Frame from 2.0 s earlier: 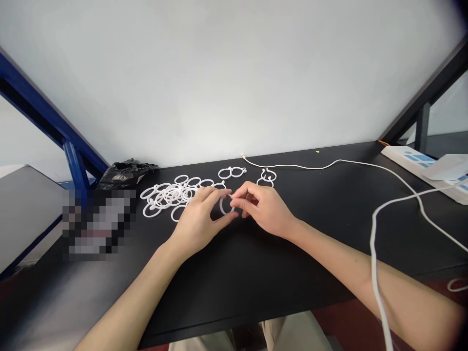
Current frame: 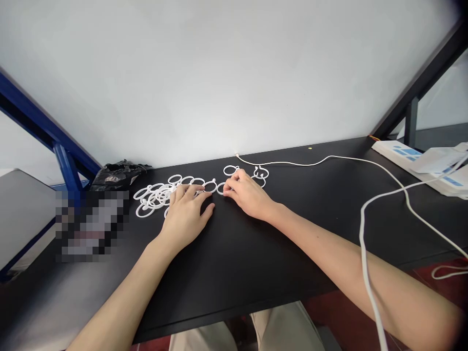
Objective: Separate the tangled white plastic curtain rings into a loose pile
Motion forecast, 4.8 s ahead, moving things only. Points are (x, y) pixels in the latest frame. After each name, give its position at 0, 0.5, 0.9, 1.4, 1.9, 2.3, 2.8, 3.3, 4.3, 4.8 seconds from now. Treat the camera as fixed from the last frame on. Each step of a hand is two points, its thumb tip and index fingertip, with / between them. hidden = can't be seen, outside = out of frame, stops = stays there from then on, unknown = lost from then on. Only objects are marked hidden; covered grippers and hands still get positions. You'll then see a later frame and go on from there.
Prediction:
white plastic curtain ring: (224, 189) (215, 201) (208, 198) (208, 196) (203, 200) (203, 200) hidden hidden hidden hidden
white plastic curtain ring: (258, 182) (258, 182) (258, 182) (258, 182) (254, 182) (252, 182) (218, 202) (209, 197) (204, 200) hidden
white plastic curtain ring: (261, 174) (261, 174) (261, 174) (261, 174) (261, 174) (261, 174) (261, 174) (261, 174) (261, 174) (242, 169)
left hand: (211, 203)/(211, 194) (221, 208)/(222, 184) (216, 202)/(214, 188) (217, 200)/(213, 186) (210, 199)/(207, 184) (208, 200)/(209, 185) (223, 211)/(221, 188) (215, 202)/(213, 186) (212, 201)/(210, 187) (207, 197)/(206, 183)
right hand: (226, 190)/(227, 194) (217, 188)/(219, 198) (220, 193)/(211, 193) (220, 188)/(212, 191) (242, 176)/(237, 170) (253, 176)/(252, 176) (221, 195)/(226, 199) (221, 193)/(211, 188) (226, 185)/(222, 177) (244, 175)/(243, 179)

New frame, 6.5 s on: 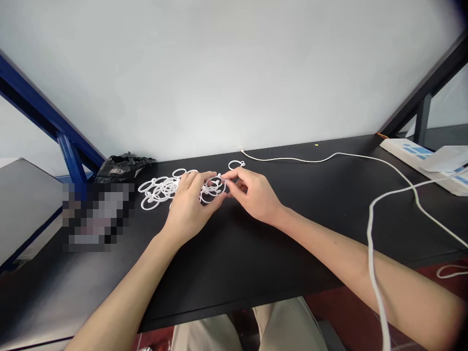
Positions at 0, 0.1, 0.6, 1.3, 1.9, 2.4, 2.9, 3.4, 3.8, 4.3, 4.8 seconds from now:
white plastic curtain ring: (235, 165) (235, 165) (235, 165) (242, 173) (218, 180) (216, 190) (217, 190) (216, 190) (215, 187) (216, 208) (208, 203)
left hand: (221, 192)/(217, 176) (221, 192)/(217, 176) (220, 192)/(217, 177) (210, 189)/(209, 176) (208, 184)/(211, 178) (210, 185)/(216, 184) (211, 186)/(216, 184) (215, 187)/(217, 182) (218, 191)/(219, 178) (215, 191)/(217, 186) (214, 194)/(212, 180)
right hand: (228, 182)/(222, 181) (228, 182)/(223, 182) (227, 183)/(222, 183) (241, 180)/(239, 180) (226, 191)/(217, 195) (227, 190)/(215, 186) (227, 188)/(216, 187) (228, 185)/(218, 187) (228, 184)/(220, 181) (228, 189)/(224, 193) (233, 185)/(232, 180)

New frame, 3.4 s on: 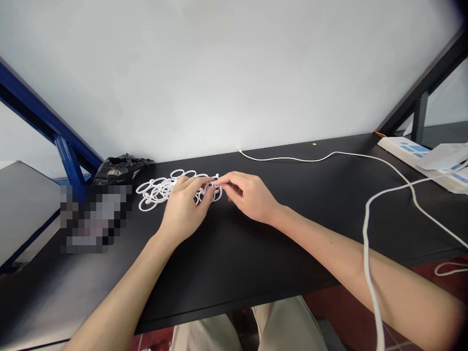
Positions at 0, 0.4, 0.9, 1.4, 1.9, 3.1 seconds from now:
white plastic curtain ring: (214, 190) (213, 187) (214, 208) (206, 204) (210, 206) (210, 206)
left hand: (213, 188)/(215, 183) (217, 192)/(217, 178) (213, 191)/(215, 187) (212, 194)/(210, 181) (228, 203)/(229, 194) (207, 191)/(211, 189)
right hand: (226, 185)/(216, 187) (226, 185)/(218, 181) (226, 190)/(222, 194) (232, 185)/(230, 180) (235, 188)/(240, 176) (235, 189)/(239, 177)

